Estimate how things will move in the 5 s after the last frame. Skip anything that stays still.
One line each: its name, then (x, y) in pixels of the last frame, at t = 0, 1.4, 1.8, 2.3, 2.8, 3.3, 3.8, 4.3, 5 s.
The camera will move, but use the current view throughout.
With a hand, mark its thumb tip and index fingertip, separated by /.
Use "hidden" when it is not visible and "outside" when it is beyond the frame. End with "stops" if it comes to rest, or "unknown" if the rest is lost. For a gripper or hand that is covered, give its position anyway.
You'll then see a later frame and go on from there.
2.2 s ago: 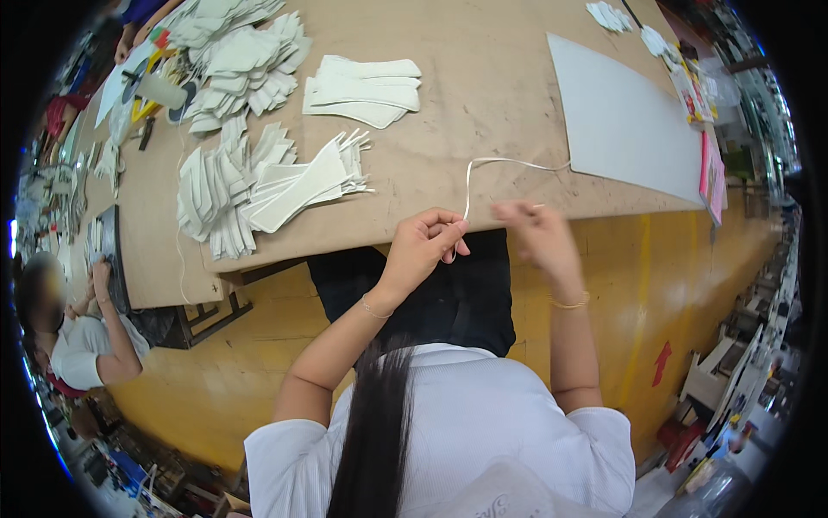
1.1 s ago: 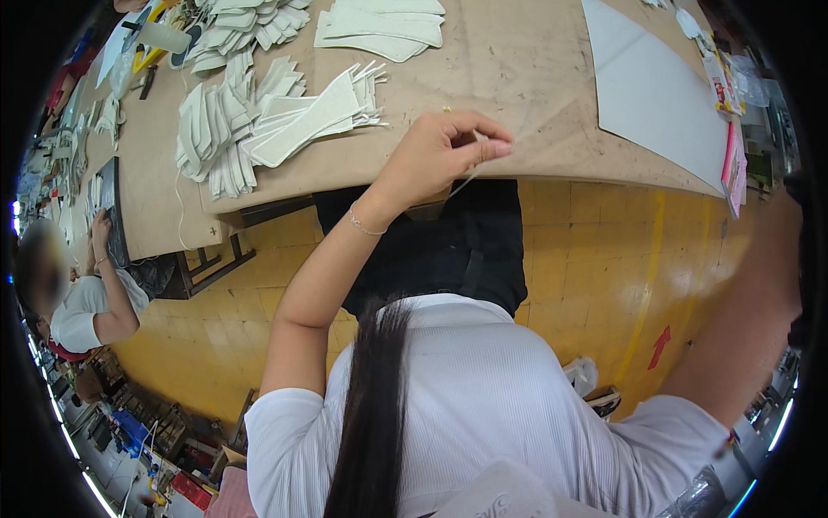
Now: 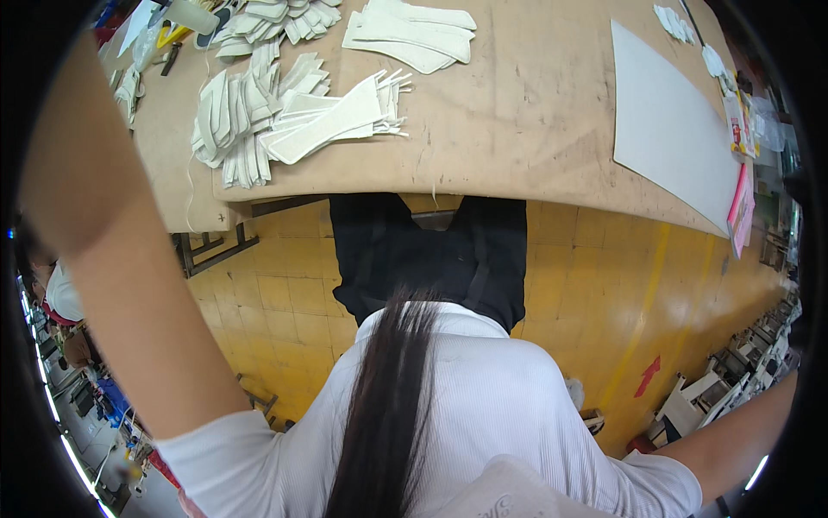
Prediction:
thin white tape strip: (435, 197) (533, 134) (498, 138) (473, 128) (508, 153) (509, 164) (490, 225) (651, 237) (431, 140)
white curved fabric piece: (414, 35) (414, 35) (414, 35) (414, 35) (414, 35) (413, 41) (422, 36) (484, 157) (455, 168)
purple thread snips: hidden (646, 153) (540, 131) (515, 131) (574, 101) (583, 142) (588, 180) (761, 292) (461, 130)
left hand: outside (462, 132)/(460, 133) (449, 143)/(480, 124) (458, 124)/(455, 132) (386, 27)/(368, 21) (386, 32)/(366, 14) (394, 31)/(374, 19) (450, 152)/(443, 124) (431, 180)/(434, 158)
right hand: (757, 244)/(757, 241) (614, 150)/(615, 150) (510, 130)/(497, 115) (479, 131)/(481, 112) (548, 82)/(545, 77) (629, 134)/(621, 130) (566, 164)/(560, 167) (792, 288)/(791, 274) (442, 139)/(451, 152)

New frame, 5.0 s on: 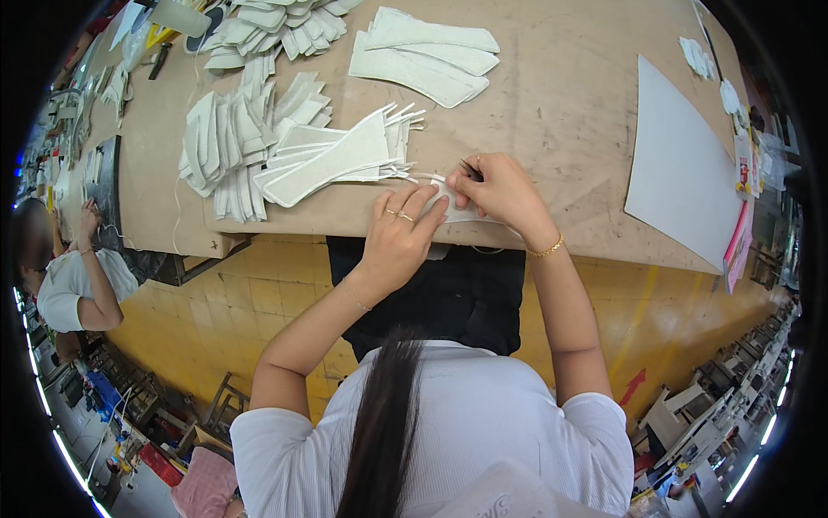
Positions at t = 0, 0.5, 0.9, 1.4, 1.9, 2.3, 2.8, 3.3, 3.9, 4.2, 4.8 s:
thin white tape strip: (440, 179) (437, 177) (470, 192) (471, 192) (470, 192) (494, 198) (508, 199) (515, 199) (533, 212) stops
white curved fabric piece: (463, 212) (462, 212) (465, 206) (468, 207) (465, 205) (483, 208) (487, 208) (483, 207) (493, 209) stops
purple thread snips: (472, 171) (470, 169) (520, 199) (516, 195) (512, 192) (531, 196) (550, 196) (549, 193) (563, 234) (546, 255) (538, 259)
left hand: (437, 221)/(442, 200) (436, 221)/(442, 201) (437, 219)/(443, 181) (436, 225)/(450, 186) (441, 222)/(476, 195) (463, 229)/(478, 194) (457, 229)/(482, 198) (462, 228)/(500, 199) (471, 228)/(522, 200) (471, 225)/(517, 198) (473, 224)/(515, 197)
right hand: (452, 180)/(460, 193) (454, 180)/(466, 195) (490, 199)/(505, 211) (495, 199)/(506, 211) (492, 199)/(505, 208) (508, 202)/(525, 206) (530, 203)/(547, 211) (531, 201)/(546, 206) (542, 226)/(542, 218) (536, 244)/(536, 220) (534, 254)/(533, 219)

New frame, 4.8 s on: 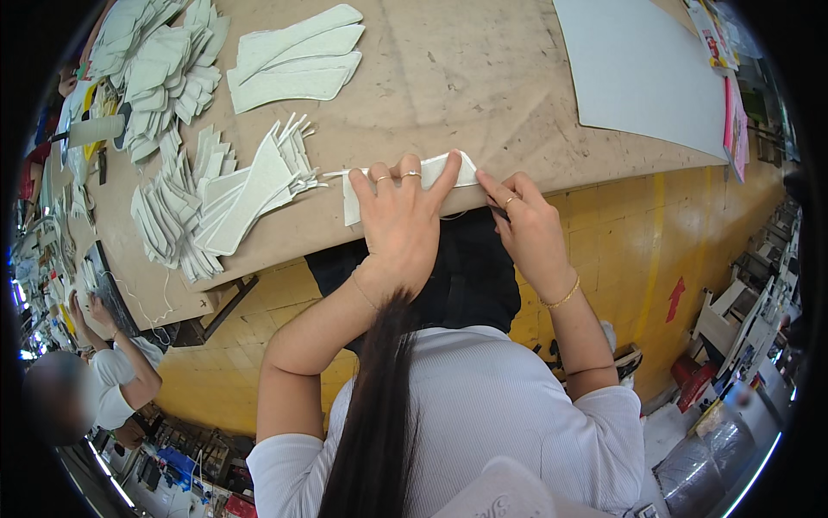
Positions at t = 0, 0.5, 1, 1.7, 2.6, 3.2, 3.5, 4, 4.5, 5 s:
thin white tape strip: (472, 166) (473, 169) (433, 159) (409, 185) (420, 195) (425, 197) (430, 205) (422, 179) (436, 176) (441, 177)
white curved fabric piece: (424, 177) (401, 197) (403, 224) (405, 214) (407, 210) (411, 212) (408, 208) (385, 182) stops
purple thread snips: (499, 211) (501, 208) (470, 202) (453, 237) (470, 224) (465, 221) (463, 218) (461, 192) (489, 188) (483, 184)
left hand: (416, 199)/(449, 155) (442, 196)/(468, 173) (395, 197)/(406, 158) (379, 213)/(390, 173) (382, 211)/(389, 165) (406, 222)/(413, 179) (404, 213)/(419, 171) (381, 211)/(393, 166) (382, 206)/(395, 164) (405, 215)/(423, 178)
right hand: (496, 207)/(477, 171) (495, 204)/(483, 172) (459, 200)/(451, 177) (435, 232)/(424, 203) (439, 215)/(445, 224) (440, 215)/(451, 223) (440, 214)/(451, 220) (433, 190)/(443, 196) (455, 180)/(467, 193) (455, 179)/(471, 193)

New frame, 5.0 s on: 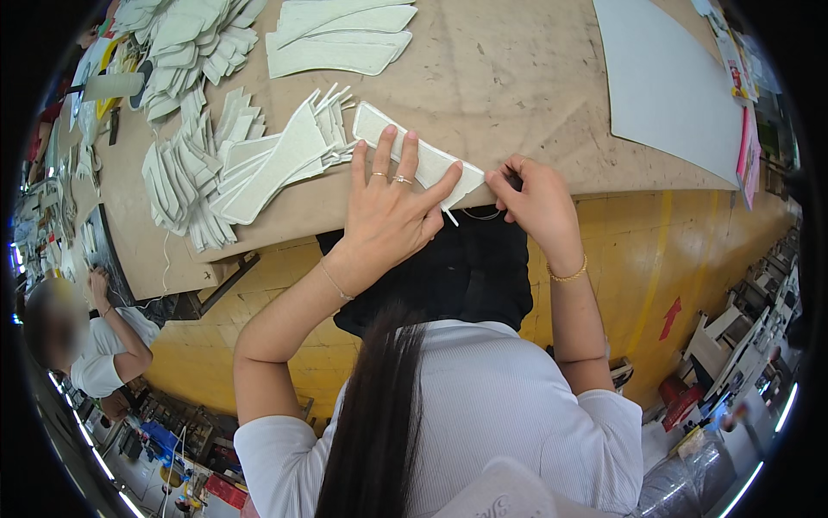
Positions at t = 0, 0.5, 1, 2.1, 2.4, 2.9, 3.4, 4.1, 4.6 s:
thin white tape strip: (474, 168) (501, 195) (505, 175) (518, 194) (535, 88) (509, 109) (570, 107) (608, 102) (617, 156)
white curved fabric piece: (422, 159) (432, 163) (453, 186) (246, 186) stops
purple thread snips: (514, 180) (572, 179) (516, 197) (598, 147) (631, 99) (555, 54) (689, 62) hidden hidden
left hand: (433, 202)/(456, 167) (441, 174)/(450, 149) (453, 174)/(453, 161) (462, 167)/(447, 105) (539, 144)/(538, 139) (518, 146)/(517, 147) (498, 137)/(461, 76) (573, 177)/(559, 167) (301, 23)/(281, 21)
right hand: (487, 172)/(500, 188) (547, 176)/(563, 165) (501, 199)/(514, 182) (562, 88)/(567, 66) (596, 8)/outside (490, 30)/(496, 37) unknown

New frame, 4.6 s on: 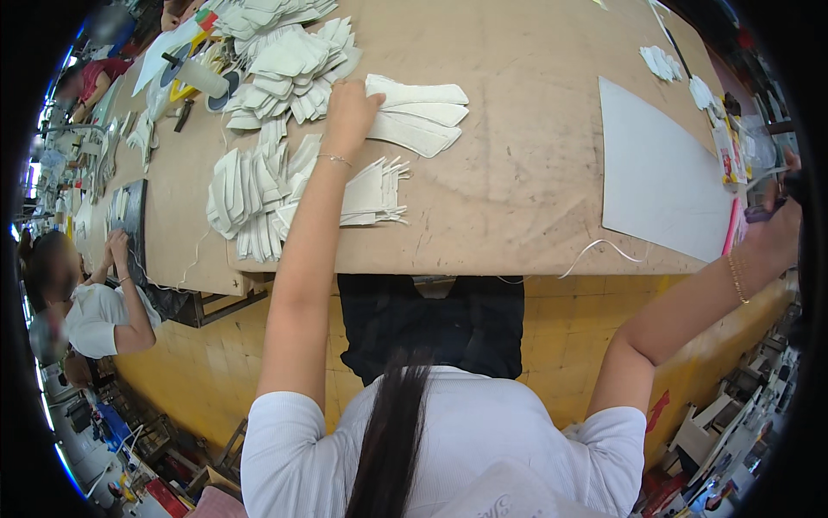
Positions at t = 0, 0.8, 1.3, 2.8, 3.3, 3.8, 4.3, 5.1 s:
thin white tape strip: (603, 242) (664, 268) (570, 246) (569, 245) (577, 241) (577, 241) (576, 240) (585, 222)
white curved fabric piece: (414, 93) (540, 193) (450, 246) (445, 243) (454, 242) (454, 242) (457, 241) (470, 245)
purple thread snips: (780, 194) (728, 313) (467, 230) (480, 225) (507, 241) (504, 237) (499, 234) (538, 238)
left hand: (379, 95)/(364, 87) (482, 154)/(477, 133) (436, 263)/(435, 241) (434, 265)/(431, 241) (432, 265)/(437, 227) (449, 270)/(458, 238) (459, 274)/(467, 241) (468, 275)/(476, 243)

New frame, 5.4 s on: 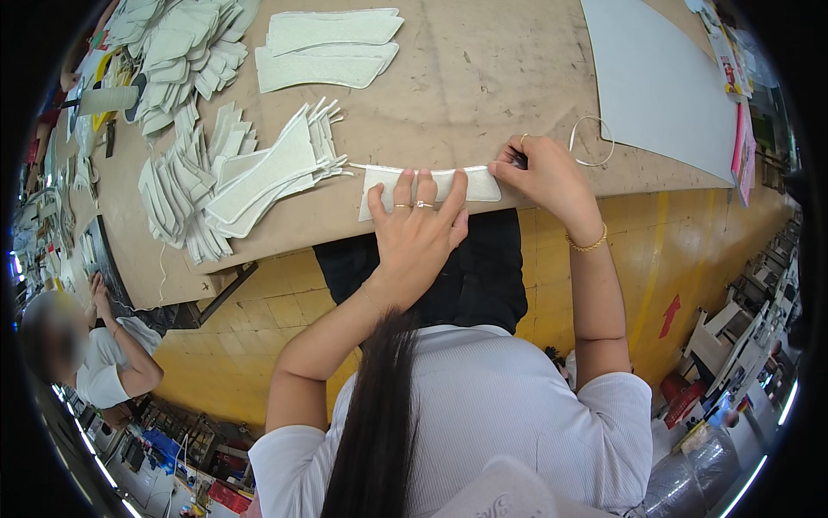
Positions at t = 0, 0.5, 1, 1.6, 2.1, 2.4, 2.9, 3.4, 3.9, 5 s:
thin white tape strip: (574, 133) (573, 146) (556, 195) (553, 193) (553, 187) (471, 161) (444, 172) (433, 177) stops
white curved fabric piece: (433, 186) (434, 188) (434, 186) (429, 185) (417, 187) (420, 212) (439, 216) (430, 203) stops
purple thread snips: (517, 158) (526, 188) (508, 229) (512, 215) (516, 204) (518, 196) (487, 229) hidden hidden hidden
left hand: (456, 212)/(460, 173) (467, 214)/(481, 170) (464, 214)/(480, 168) (474, 214)/(495, 173) (466, 215)/(492, 190) (421, 183)/(427, 144) (410, 200)/(420, 157) (406, 191)/(415, 164) (410, 190)/(417, 166) (410, 189)/(410, 147)
right hand: (495, 165)/(511, 168) (507, 184)/(505, 173) (506, 224)/(496, 192) (505, 226)/(497, 191) (503, 222)/(497, 195) (497, 187)/(501, 167) (470, 219)/(469, 194) (461, 233)/(445, 200) stops

